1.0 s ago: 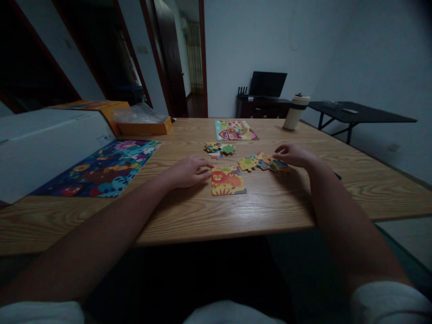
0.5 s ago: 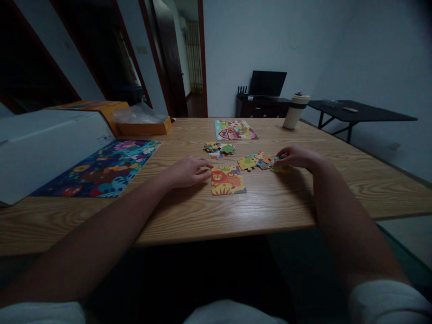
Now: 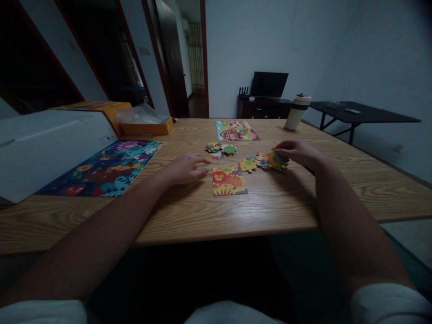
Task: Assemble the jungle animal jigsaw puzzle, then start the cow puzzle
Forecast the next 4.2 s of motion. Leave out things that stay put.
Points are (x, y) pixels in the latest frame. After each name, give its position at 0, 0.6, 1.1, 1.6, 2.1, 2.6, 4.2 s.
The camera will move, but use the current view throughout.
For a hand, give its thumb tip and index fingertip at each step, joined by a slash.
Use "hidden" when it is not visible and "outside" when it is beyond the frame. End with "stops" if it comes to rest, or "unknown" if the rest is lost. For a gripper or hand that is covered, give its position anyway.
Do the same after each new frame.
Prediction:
yellow and teal puzzle piece with gray patch: (277, 159) (285, 161) (283, 173) (283, 173) (283, 173) hidden hidden
green patterned puzzle piece: hidden hidden (264, 162) (268, 156) (273, 158) hidden hidden
left hand: (208, 171)/(210, 165) (209, 172)/(211, 166) (210, 173)/(212, 167) (209, 173)/(211, 167) (210, 173)/(211, 168) (210, 154)/(212, 142) (193, 174)/(196, 169)
right hand: (274, 152)/(274, 154) (280, 151)/(278, 154) (263, 170)/(258, 160) (272, 160)/(270, 154) (267, 158)/(268, 155) (238, 176)/(237, 171) (229, 158)/(227, 152)

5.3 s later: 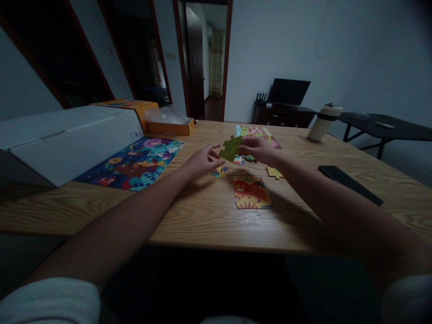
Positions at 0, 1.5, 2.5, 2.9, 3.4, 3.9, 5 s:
green puzzle piece: (231, 148) (277, 158) hidden hidden (275, 159) stops
yellow puzzle piece with red and blue marks: hidden (232, 152) (230, 153) (229, 153) (221, 169) stops
left hand: (223, 163)/(222, 148) (203, 159)/(206, 159) (213, 164)/(213, 160) (219, 180)/(217, 175) (217, 181)/(219, 169) (216, 181)/(221, 173) (204, 167)/(202, 156)
right hand: (237, 149)/(235, 150) (271, 153)/(272, 149) (236, 154)/(235, 146) (235, 159)/(231, 149) (227, 170)/(222, 168) (222, 170)/(218, 171) (249, 201)/(241, 186)

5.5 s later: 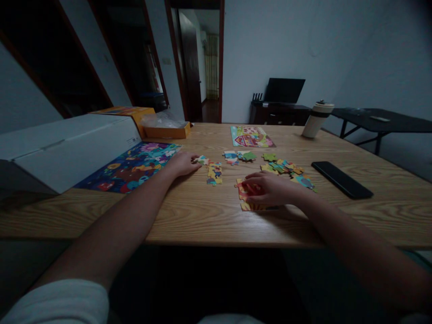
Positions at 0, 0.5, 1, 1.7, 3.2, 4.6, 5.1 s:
assembled lion puzzle section: (251, 194) (247, 200) (251, 209) stops
yellow and teal puzzle piece with gray patch: (303, 182) (303, 182) (303, 182) (303, 182) (303, 182) (285, 178) (213, 192)
yellow puzzle piece with teal corner: (215, 179) (215, 179) (215, 179) (215, 179) (219, 179) (224, 181) hidden
pale multicolored puzzle piece: (202, 160) (202, 159) (208, 153) (221, 152) stops
blue and yellow puzzle piece: hidden hidden (293, 164) (265, 148) (201, 176) stops
left hand: (202, 166)/(198, 161) (201, 163)/(199, 163) (214, 156)/(208, 158) (220, 155)/(219, 154) (207, 182)/(209, 177) (209, 187)/(211, 176) (204, 183)/(206, 176)
right hand: (247, 200)/(248, 195) (243, 208)/(241, 198) (290, 164)/(289, 163) (267, 159)/(269, 142) (228, 186)/(225, 188) (285, 190)/(278, 164) (225, 203)/(204, 182)

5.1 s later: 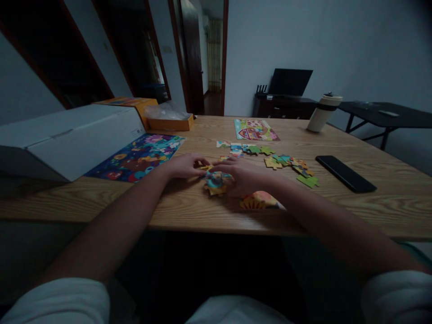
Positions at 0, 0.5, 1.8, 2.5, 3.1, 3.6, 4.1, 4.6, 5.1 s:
yellow and teal puzzle piece with gray patch: (218, 183) (213, 187) (210, 192) (212, 188) (218, 179) (215, 180) (217, 180) (216, 181) (210, 179)
left hand: (208, 174)/(209, 168) (205, 178)/(207, 170) (199, 178)/(203, 168) (198, 181)/(204, 168) (200, 182)/(205, 170) (209, 182)/(211, 172) (214, 183)/(213, 176) (213, 185)/(212, 176) (205, 186)/(207, 177)
right hand: (228, 194)/(209, 174) (222, 197)/(216, 186) (220, 200)/(215, 193) (217, 196)/(219, 187) (222, 184)/(221, 168) (219, 185)/(221, 184) (227, 173)/(225, 168) (229, 173)/(225, 168) (216, 188)/(209, 186)

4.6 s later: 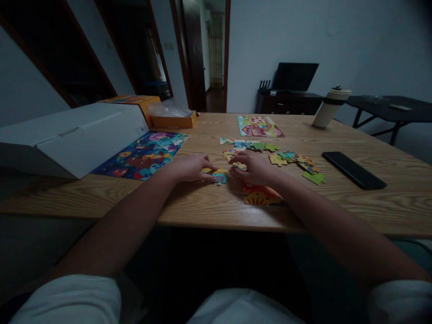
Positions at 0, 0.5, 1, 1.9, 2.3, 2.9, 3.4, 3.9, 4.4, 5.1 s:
assembled lion puzzle section: (261, 193) (261, 193) (261, 193) (261, 193) (261, 193) (260, 197) (270, 198) stops
yellow and teal puzzle piece with gray patch: (220, 177) (214, 176) (221, 176) (217, 173) (215, 169) (220, 173) (219, 173) (214, 173) (215, 174) (217, 170)
left hand: (217, 182)/(216, 172) (209, 182)/(211, 173) (215, 182)/(219, 174) (212, 179)/(214, 168) (211, 175)/(211, 166) (210, 179)/(214, 174) (210, 179)/(213, 175) (202, 179)/(212, 163) stops
right hand: (233, 169)/(229, 165) (220, 184)/(213, 183) (246, 152)/(242, 150) (240, 176)/(236, 178) (239, 177)/(233, 180) (245, 197)/(237, 174) (238, 179)/(233, 167) (228, 183)/(219, 179) (227, 181)/(220, 177) (230, 180)/(223, 173)

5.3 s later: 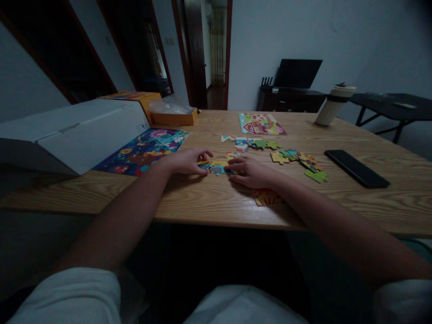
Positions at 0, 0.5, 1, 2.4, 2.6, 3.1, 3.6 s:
yellow puzzle piece with teal corner: hidden hidden hidden (233, 164) (213, 171) (208, 178) (203, 179)
left hand: (206, 173)/(212, 158) (209, 173)/(212, 169) (209, 173)/(210, 171) (210, 158)/(210, 153) (210, 166)/(209, 160) (206, 177)/(210, 167) (205, 172)/(207, 164)
right hand: (231, 178)/(224, 171) (231, 178)/(223, 170) (230, 178)/(224, 171) (227, 173)/(228, 156) (207, 180)/(215, 165) (213, 183)/(215, 177) (209, 183)/(210, 175)

